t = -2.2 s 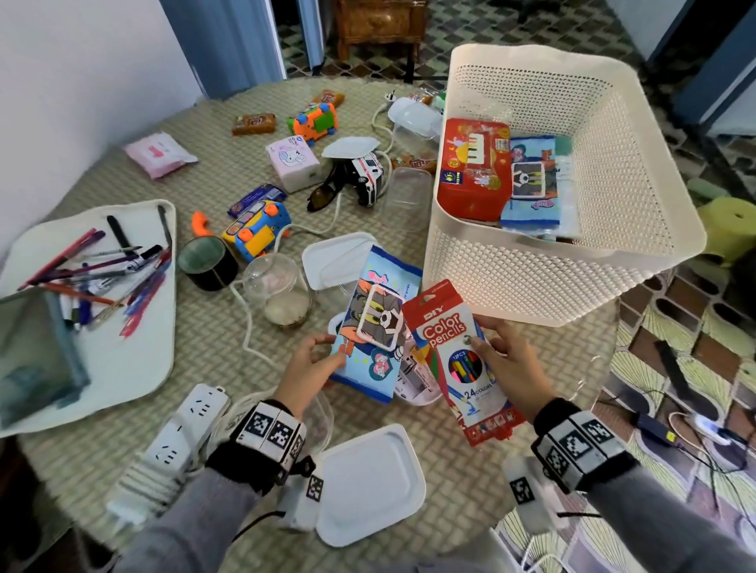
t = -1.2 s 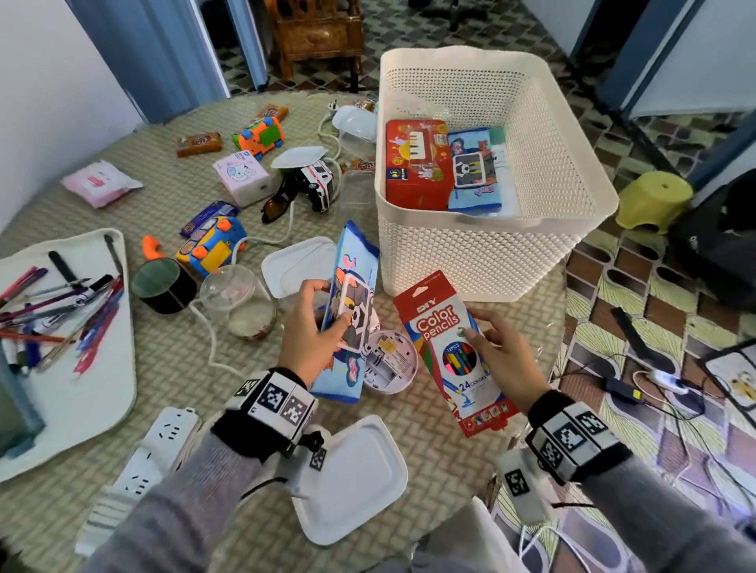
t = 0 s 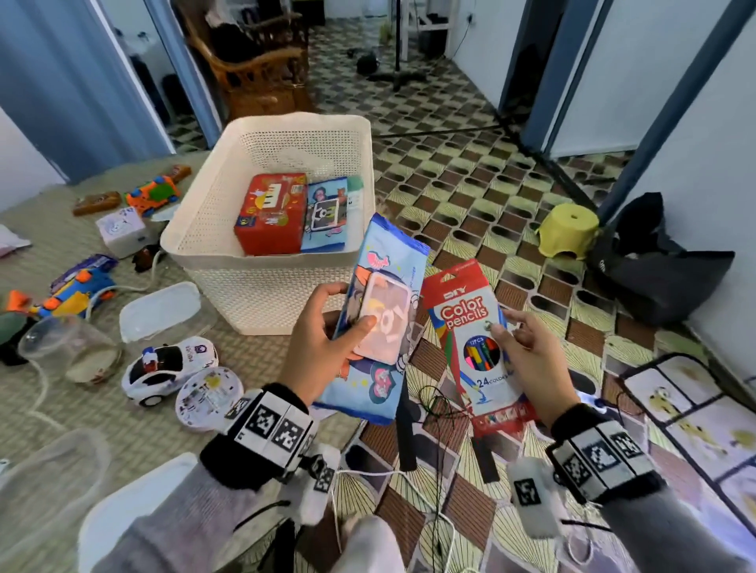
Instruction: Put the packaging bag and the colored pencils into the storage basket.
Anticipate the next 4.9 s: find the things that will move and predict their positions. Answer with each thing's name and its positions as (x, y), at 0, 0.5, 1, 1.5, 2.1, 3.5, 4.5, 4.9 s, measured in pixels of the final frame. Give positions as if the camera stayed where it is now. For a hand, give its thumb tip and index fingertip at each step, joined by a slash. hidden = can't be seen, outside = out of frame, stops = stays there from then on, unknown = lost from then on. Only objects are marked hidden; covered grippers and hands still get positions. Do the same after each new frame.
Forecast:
blue cartoon packaging bag: (376, 319) (331, 199) (301, 151) (323, 212) (325, 202) (337, 228) stops
red colored pencil box: (477, 346) (431, 218) (405, 174) (388, 156) (374, 143) (305, 185) (331, 226) (329, 227)
left hand: (370, 321)/(352, 299) (326, 190)/(305, 171) (298, 136)/(283, 117) (317, 199)/(300, 190) (351, 192)/(328, 196) (205, 181)/(196, 170) stops
right hand: (495, 325)/(496, 319) (446, 184)/(448, 178) (418, 137)/(422, 134) (398, 118)/(399, 117) (378, 103)/(376, 100) (290, 164)/(277, 170) (343, 224)/(316, 241) (332, 216)/(313, 235)

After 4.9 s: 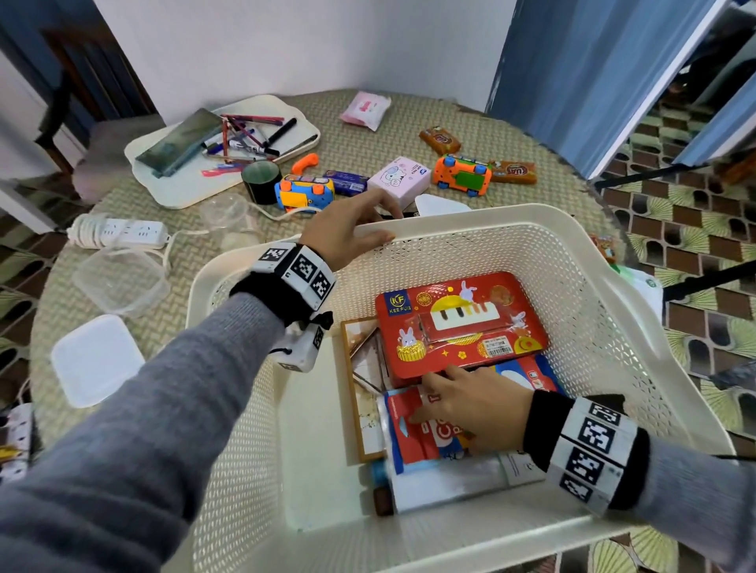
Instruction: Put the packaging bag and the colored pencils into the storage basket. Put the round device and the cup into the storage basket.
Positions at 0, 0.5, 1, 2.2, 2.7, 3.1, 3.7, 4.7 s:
white oval mounting plate: (183, 489) (183, 489) (183, 489) (183, 489) (183, 489) (183, 489) (183, 489) (180, 466)
left hand: (391, 236)/(395, 219) (390, 243)/(395, 228) (315, 269)/(324, 242) (62, 472)/(74, 449) (73, 540)/(77, 522) (83, 550)/(84, 528) (98, 441)/(112, 415) (79, 421)/(100, 398)
right hand: (458, 432)/(408, 408) (450, 433)/(413, 399) (392, 305)/(378, 293) (105, 460)/(110, 450) (148, 504)/(153, 480) (170, 493)/(182, 465) (183, 429)/(199, 406) (141, 479)/(196, 465)

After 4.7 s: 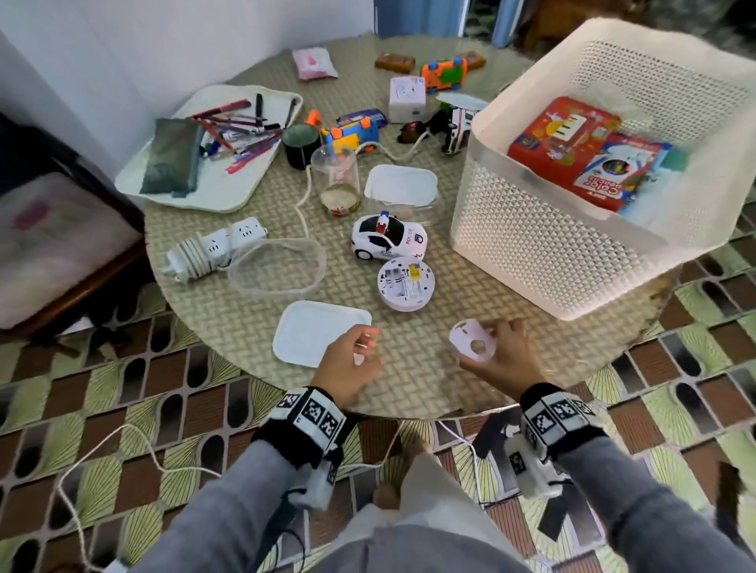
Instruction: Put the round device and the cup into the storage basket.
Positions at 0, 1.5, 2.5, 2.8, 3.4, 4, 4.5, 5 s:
round white smoke detector: (405, 284) (377, 248) (346, 210) (343, 202) (345, 204) (345, 207) (349, 211) (348, 220)
white oval mounting plate: (472, 340) (398, 231) (347, 203) (345, 197) (348, 199) (347, 202) (351, 206) (358, 209)
left hand: (381, 362)/(381, 336) (388, 282)/(364, 224) (347, 248)/(333, 186) (342, 238)/(326, 173) (353, 242)/(328, 175) (358, 246)/(327, 174) (358, 252)/(336, 178) (352, 258)/(337, 184)
right hand: (459, 364)/(483, 331) (380, 248)/(392, 211) (335, 222)/(334, 188) (343, 218)/(353, 181) (344, 222)/(359, 183) (333, 225)/(347, 184) (340, 234)/(342, 186) (341, 228)/(342, 185)

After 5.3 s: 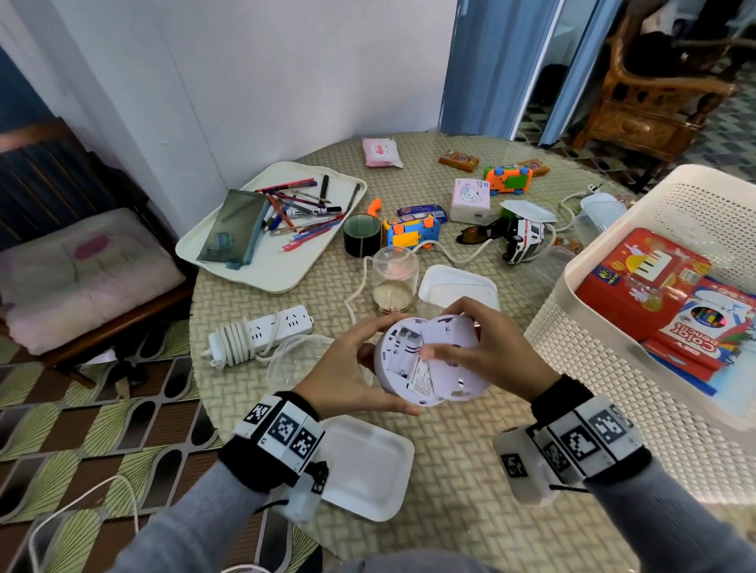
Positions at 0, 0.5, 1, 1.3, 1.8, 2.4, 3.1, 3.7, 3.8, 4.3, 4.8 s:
round white smoke detector: (412, 360) (418, 347) (405, 342) (406, 343) (413, 341) (418, 342) (417, 335) (376, 345) (352, 344) (307, 319) (306, 303)
white oval mounting plate: (455, 357) (438, 329) (423, 331) (427, 335) (419, 337) (423, 338) (421, 333) (380, 342) (357, 342) (312, 317) (310, 301)
clear plastic cup with gold lid: (395, 279) (395, 279) (395, 279) (395, 279) (395, 279) (395, 279) (395, 279) (395, 279) (395, 279) (394, 274) (391, 264)
left hand: (414, 411)/(410, 318) (422, 397)/(406, 310) (408, 393)/(394, 306) (408, 394)/(396, 305) (414, 393)/(402, 305) (418, 393)/(412, 300) (422, 391)/(404, 297) (394, 396)/(372, 310) (370, 388)/(344, 313) (324, 353)/(300, 299) (320, 340)/(300, 281)
right hand: (423, 351)/(439, 326) (434, 312)/(443, 299) (427, 353)/(415, 304) (420, 371)/(410, 309) (404, 369)/(413, 312) (415, 366)/(406, 309) (421, 367)/(436, 313) (381, 370)/(394, 323) (373, 347)/(385, 312) (377, 291)/(420, 263) (373, 288)/(412, 256)

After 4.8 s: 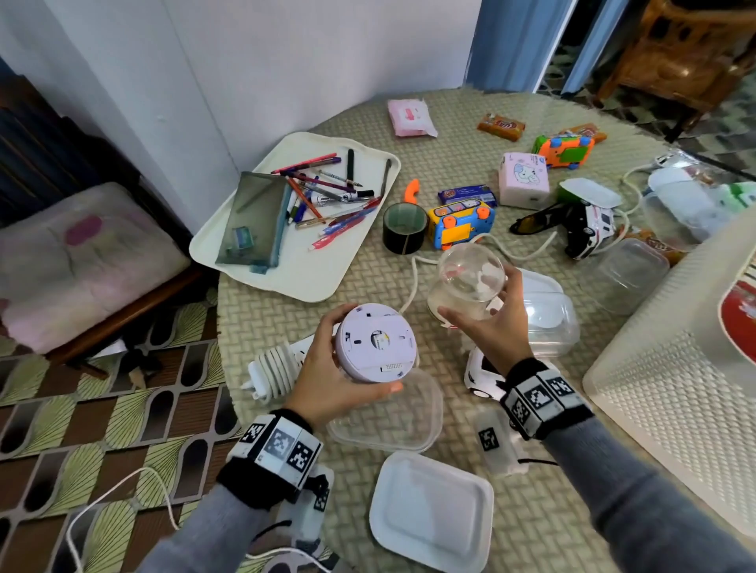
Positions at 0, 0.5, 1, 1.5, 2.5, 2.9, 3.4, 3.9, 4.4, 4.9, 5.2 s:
round white smoke detector: (374, 343) (488, 376) outside outside outside outside outside outside outside stops
white oval mounting plate: (379, 339) (485, 362) outside outside outside outside outside outside outside stops
clear plastic cup with gold lid: (467, 284) (640, 369) outside outside outside outside outside outside outside outside outside
left hand: (399, 393)/(362, 311) (491, 428)/(459, 322) outside outside outside outside outside outside outside outside outside
right hand: (443, 310)/(488, 270) (576, 388)/(668, 333) outside outside outside outside outside outside outside outside outside

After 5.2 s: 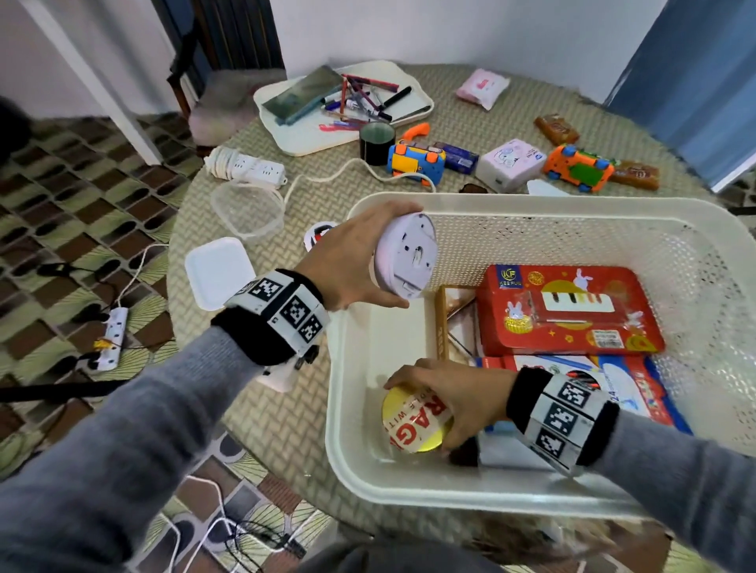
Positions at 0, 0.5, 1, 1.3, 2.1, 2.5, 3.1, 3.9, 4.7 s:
round white smoke detector: (405, 255) (405, 258) (397, 296) (396, 334) (408, 434) (405, 436) (411, 445) (411, 445) hidden
white oval mounting plate: (416, 254) (413, 254) (405, 289) (406, 327) hidden hidden hidden hidden hidden
clear plastic cup with gold lid: (413, 417) (407, 443) (407, 443) (407, 443) (407, 443) hidden hidden hidden hidden
left hand: (410, 308)/(418, 213) (411, 310)/(413, 214) (411, 353)/(397, 240) (417, 392)/(410, 269) (432, 458)/(429, 369) (419, 455)/(441, 389) (439, 356)/(444, 310) (626, 280)/(640, 254) outside
right hand: (438, 447)/(391, 384) (429, 434)/(387, 377) (469, 214)/(465, 185) (459, 210)/(456, 191) (458, 211)/(455, 196) (459, 211)/(457, 197) (465, 218)/(455, 198) (719, 252)/(711, 226) outside

